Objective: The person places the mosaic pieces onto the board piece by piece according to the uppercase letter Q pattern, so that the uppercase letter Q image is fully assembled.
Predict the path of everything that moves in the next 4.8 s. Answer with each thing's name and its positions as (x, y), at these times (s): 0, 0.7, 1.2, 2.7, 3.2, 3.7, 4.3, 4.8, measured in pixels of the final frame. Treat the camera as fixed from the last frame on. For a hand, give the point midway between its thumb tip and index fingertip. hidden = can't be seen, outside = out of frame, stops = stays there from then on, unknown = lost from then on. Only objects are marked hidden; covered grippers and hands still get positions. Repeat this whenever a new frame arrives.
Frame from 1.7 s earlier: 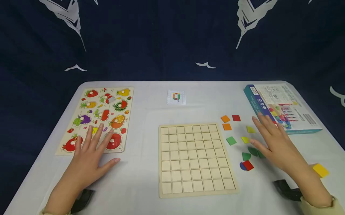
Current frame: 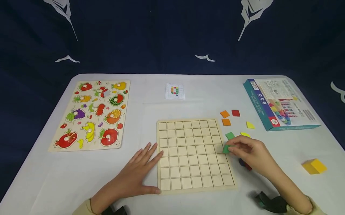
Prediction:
green quarter-circle tile: (227, 149) (203, 159) stops
green square tile: (230, 136) (230, 136) (230, 136) (231, 137) (203, 146) (201, 149) stops
right hand: (231, 148) (209, 158) (207, 156) (237, 136) (210, 144) (207, 148) (244, 137) (264, 147)

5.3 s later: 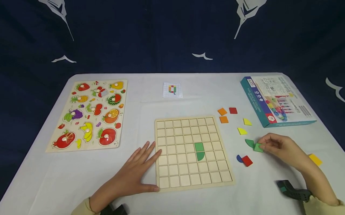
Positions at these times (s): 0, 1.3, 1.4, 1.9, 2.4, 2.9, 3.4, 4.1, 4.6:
green square tile: (259, 148) (198, 138) stops
green quarter-circle tile: (250, 143) (250, 143) (250, 143) (250, 143) (251, 143) (237, 141) (191, 147) (183, 158) (183, 158)
right hand: (262, 145) (202, 135) (205, 133) (251, 133) (254, 144) (241, 140) (197, 146) (187, 157) (188, 155)

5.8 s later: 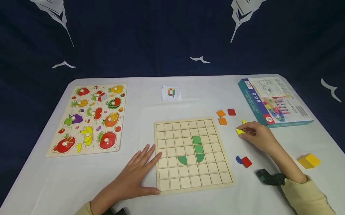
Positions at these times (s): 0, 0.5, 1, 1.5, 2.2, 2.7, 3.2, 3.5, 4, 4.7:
yellow quarter-circle tile: (240, 131) (235, 130) (198, 128) (195, 132) stops
orange square tile: (223, 121) (223, 121) (223, 121) (223, 121) (222, 121) (222, 121) (223, 122) (225, 123) (209, 126) (180, 147)
right hand: (243, 133) (238, 128) (202, 125) (199, 129) (215, 120) (228, 119) (227, 123) (230, 121) (216, 123) (185, 144)

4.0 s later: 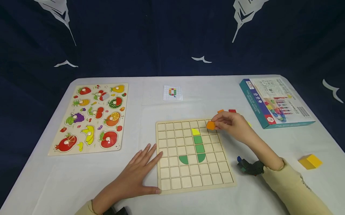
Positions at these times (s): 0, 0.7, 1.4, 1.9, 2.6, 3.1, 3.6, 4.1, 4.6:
orange square tile: (211, 125) (181, 147) (182, 151) stops
orange square tile: (221, 111) (221, 111) (221, 111) (221, 112) (222, 113) (220, 115) (217, 117) (187, 133) (180, 141)
right hand: (218, 123) (186, 144) (187, 147) (213, 119) (227, 113) (226, 115) (224, 113) (193, 130) (186, 139)

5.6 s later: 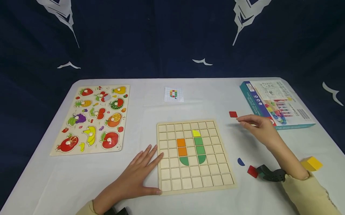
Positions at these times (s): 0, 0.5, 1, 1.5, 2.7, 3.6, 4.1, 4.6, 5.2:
yellow quarter-circle tile: (246, 126) (245, 126) (243, 127) (237, 127) (185, 130) (180, 134) stops
right hand: (241, 121) (249, 127) (246, 129) (241, 126) (189, 128) (185, 131) (186, 132) (223, 116) (236, 115)

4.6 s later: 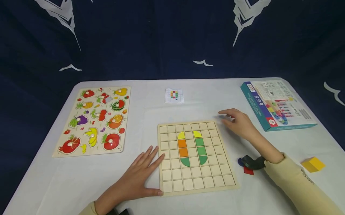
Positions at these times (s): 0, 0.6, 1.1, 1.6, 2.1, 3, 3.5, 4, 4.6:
red square tile: (234, 115) (234, 114) (232, 118) (207, 143) (195, 159) stops
red square tile: (249, 171) (249, 171) (249, 171) (249, 171) (249, 171) (249, 171) (249, 168) (250, 167) (229, 143)
right hand: (223, 117) (237, 115) (237, 117) (213, 141) (201, 158) (249, 153) (250, 169) (254, 170) (236, 142)

